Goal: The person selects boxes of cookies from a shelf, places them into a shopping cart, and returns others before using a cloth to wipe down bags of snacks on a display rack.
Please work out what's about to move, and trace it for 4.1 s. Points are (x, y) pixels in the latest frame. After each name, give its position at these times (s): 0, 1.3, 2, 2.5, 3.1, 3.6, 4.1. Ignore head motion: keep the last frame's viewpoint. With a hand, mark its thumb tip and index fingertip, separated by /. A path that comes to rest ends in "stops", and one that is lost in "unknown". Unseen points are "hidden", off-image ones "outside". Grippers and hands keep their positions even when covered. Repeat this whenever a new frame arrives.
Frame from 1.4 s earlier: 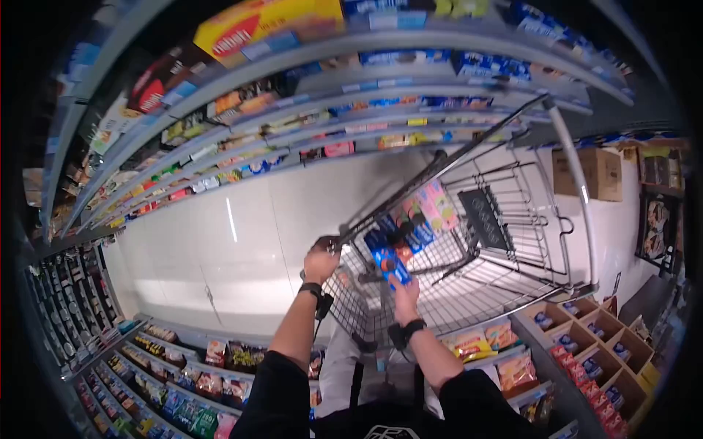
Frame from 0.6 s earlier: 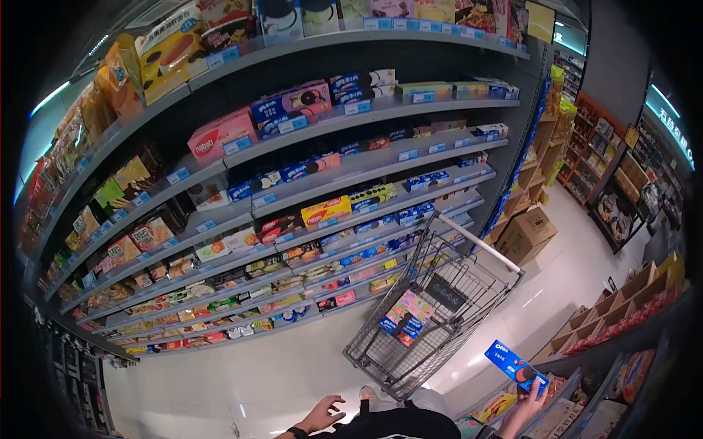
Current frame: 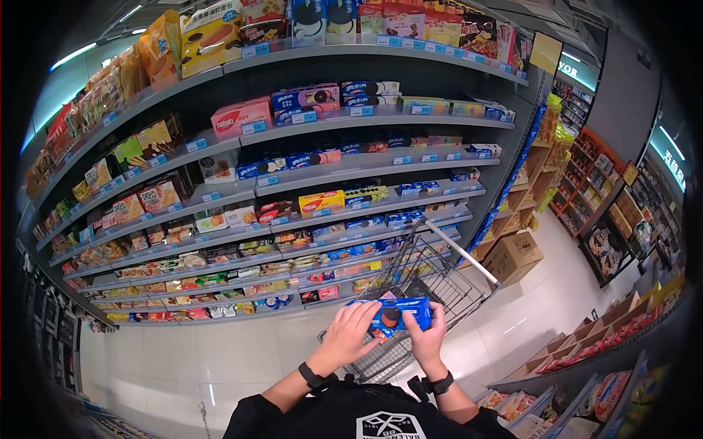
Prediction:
blue and red Oreo box: (398, 314) (386, 324) (393, 338) (396, 341) (414, 351) (415, 357) (401, 357)
left hand: (381, 339)/(379, 305) (369, 341)/(340, 302) (371, 354)/(354, 325) (366, 351)/(351, 326) (380, 353)/(379, 354) (379, 361)/(379, 363) (365, 361)/(365, 361)
right hand: (406, 314)/(418, 307) (439, 318)/(427, 304) (435, 346)/(437, 312) (441, 334)/(433, 321) (464, 333)/(448, 339) (461, 338)/(448, 347) (445, 338)/(435, 349)

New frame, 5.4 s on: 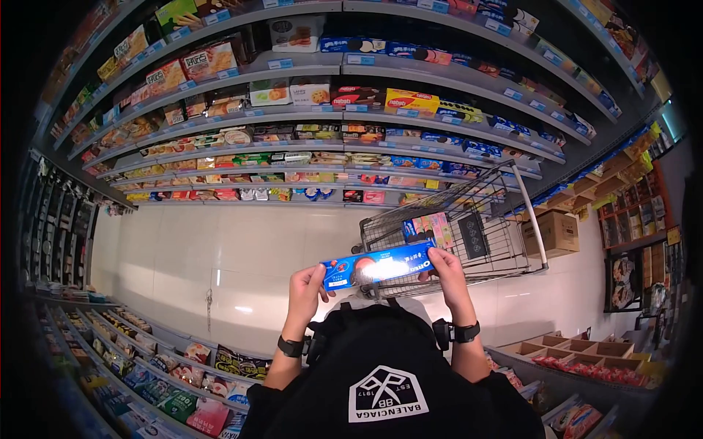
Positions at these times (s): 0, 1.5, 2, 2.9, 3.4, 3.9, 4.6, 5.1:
metal shopping cart: (445, 236) (445, 236) (445, 236) (445, 236) (445, 236) (437, 237) (431, 234) (437, 239)
blue and red Oreo box: (377, 267) (457, 204) (496, 124) (479, 68) stops
left hand: (320, 264)/(334, 276) (448, 213)/(431, 186) (496, 113)/(481, 105) (467, 67)/(463, 54) (423, 179)/(412, 161) (366, 240)/(359, 244) (359, 241)/(359, 244) (360, 245)/(359, 247)
right hand: (431, 250)/(419, 260) (511, 205)/(493, 210) (532, 128)/(528, 117) (504, 77)/(511, 74) (490, 143)/(491, 138) (423, 234)/(421, 232) (390, 243)/(398, 244) (418, 252)/(426, 242)

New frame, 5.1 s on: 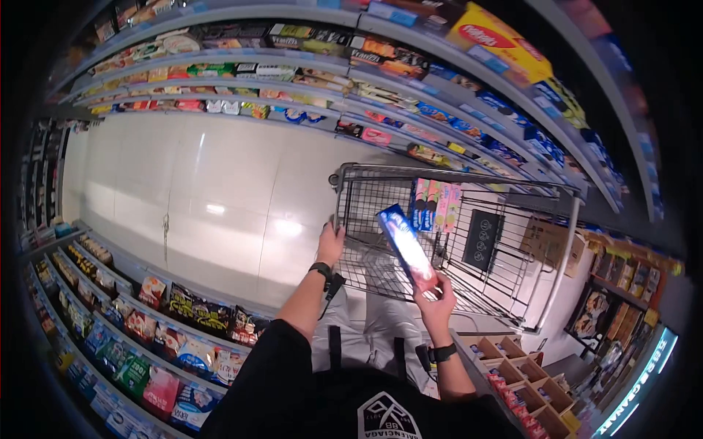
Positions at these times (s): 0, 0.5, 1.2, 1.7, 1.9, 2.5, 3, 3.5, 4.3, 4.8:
metal shopping cart: (445, 241) (477, 247) stops
blue and red Oreo box: (409, 249) (376, 391) outside outside outside outside outside (587, 403) (596, 375) (586, 396)
left hand: (339, 225)/(337, 225) (331, 365)/(336, 326) outside outside outside outside outside (572, 413)/(599, 379) (590, 381)/(583, 376) (579, 404)/(585, 395)
right hand: (417, 288)/(434, 274) (401, 412)/(424, 393) outside outside outside outside outside (584, 418)/(594, 397) (585, 395)/(595, 375) (578, 397)/(600, 390)

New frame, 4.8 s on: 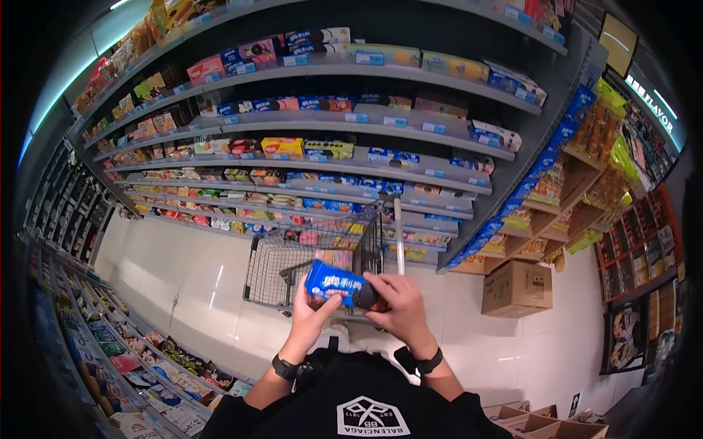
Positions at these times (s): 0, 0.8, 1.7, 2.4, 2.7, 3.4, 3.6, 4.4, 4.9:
metal shopping cart: (319, 263) (319, 263) (319, 263) (334, 283) (326, 283) (329, 279) (331, 280) (329, 267) (329, 267)
blue and red Oreo box: (346, 288) (309, 133) (321, 100) hidden hidden hidden hidden (323, 101) (323, 101)
blue, pink and green Oreo box: (318, 265) (318, 265) (318, 265) (318, 265) (318, 265) (312, 268) (309, 266) (262, 234) (275, 256)
blue, pink and green Oreo box: (329, 266) (329, 266) (329, 266) (329, 266) (329, 266) (322, 269) (317, 266) (278, 218) (296, 244)
left hand: (338, 297)/(324, 274) (255, 219)/(249, 212) (242, 250)/(241, 250) (277, 308)/(269, 314) (271, 304)/(260, 307) (271, 302)/(262, 302) (271, 304)/(263, 303) (278, 231)/(265, 224) (274, 247)/(277, 240)
right hand: (369, 312)/(369, 276) (332, 141)/(338, 125) (343, 108)/(348, 100) (326, 276)/(330, 273) (311, 278)/(324, 272) (306, 282)/(328, 280) (309, 273)/(315, 280) (279, 260)/(283, 219) (289, 248)/(294, 239)

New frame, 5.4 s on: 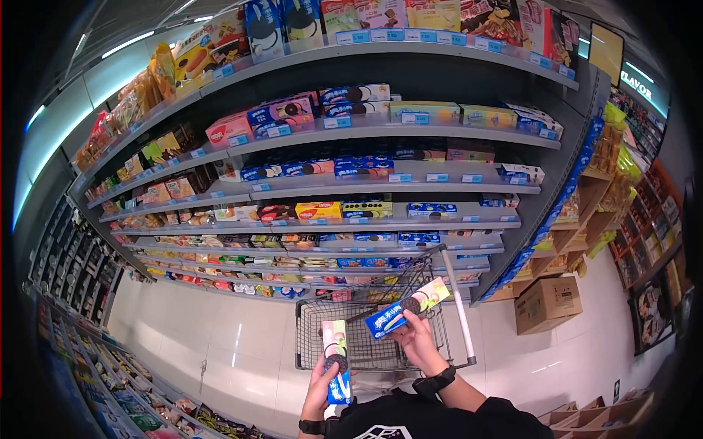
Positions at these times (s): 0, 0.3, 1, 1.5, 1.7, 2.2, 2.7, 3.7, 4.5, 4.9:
blue, pink and green Oreo box: (336, 361) (335, 380) (340, 415) (372, 432) (376, 419) (356, 403) (380, 413) (429, 416) (466, 340) (486, 342)
blue, pink and green Oreo box: (408, 307) (410, 333) (418, 390) (448, 400) (465, 393) (488, 399) (495, 401) (511, 391) (530, 321) (527, 311)
left hand: (335, 365)/(335, 353) (333, 392)/(327, 360) (333, 418)/(340, 399) outside/(373, 427) outside/(373, 419) (368, 423)/(363, 397) outside/(370, 409) (465, 431)/(469, 400) (460, 355)/(458, 327) (470, 346)/(482, 322)
right hand: (407, 313)/(405, 306) (397, 347)/(404, 335) (401, 404)/(412, 392) (447, 412)/(455, 395) (453, 410)/(471, 394) (485, 414)/(496, 405) (490, 413)/(496, 408) (512, 401)/(524, 390) (537, 317)/(562, 316) (549, 303)/(562, 306)

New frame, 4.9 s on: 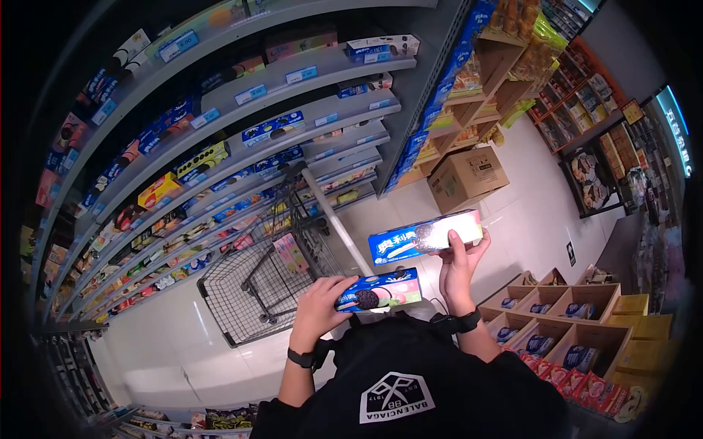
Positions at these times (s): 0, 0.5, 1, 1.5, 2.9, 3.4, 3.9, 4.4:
blue, pink and green Oreo box: (377, 292) (441, 258) (479, 234) (465, 236) (379, 237) (440, 160) (417, 133) (334, 102)
blue, pink and green Oreo box: (425, 236) (450, 224) (486, 202) (461, 207) (370, 209) (427, 137) (408, 107) (336, 74)
left hand: (352, 309)/(356, 278) (422, 279)/(403, 251) (469, 245)/(441, 224) (436, 244)/(414, 234) (336, 242)/(323, 234) (435, 163)/(398, 162) (433, 129)/(425, 130) (338, 102)/(320, 111)
right hand: (453, 232)/(476, 225) (482, 212)/(480, 195) (509, 194)/(501, 184) (492, 195)/(481, 177) (405, 196)/(398, 173) (451, 126)/(440, 119) (443, 111)/(438, 95) (381, 88)/(381, 61)

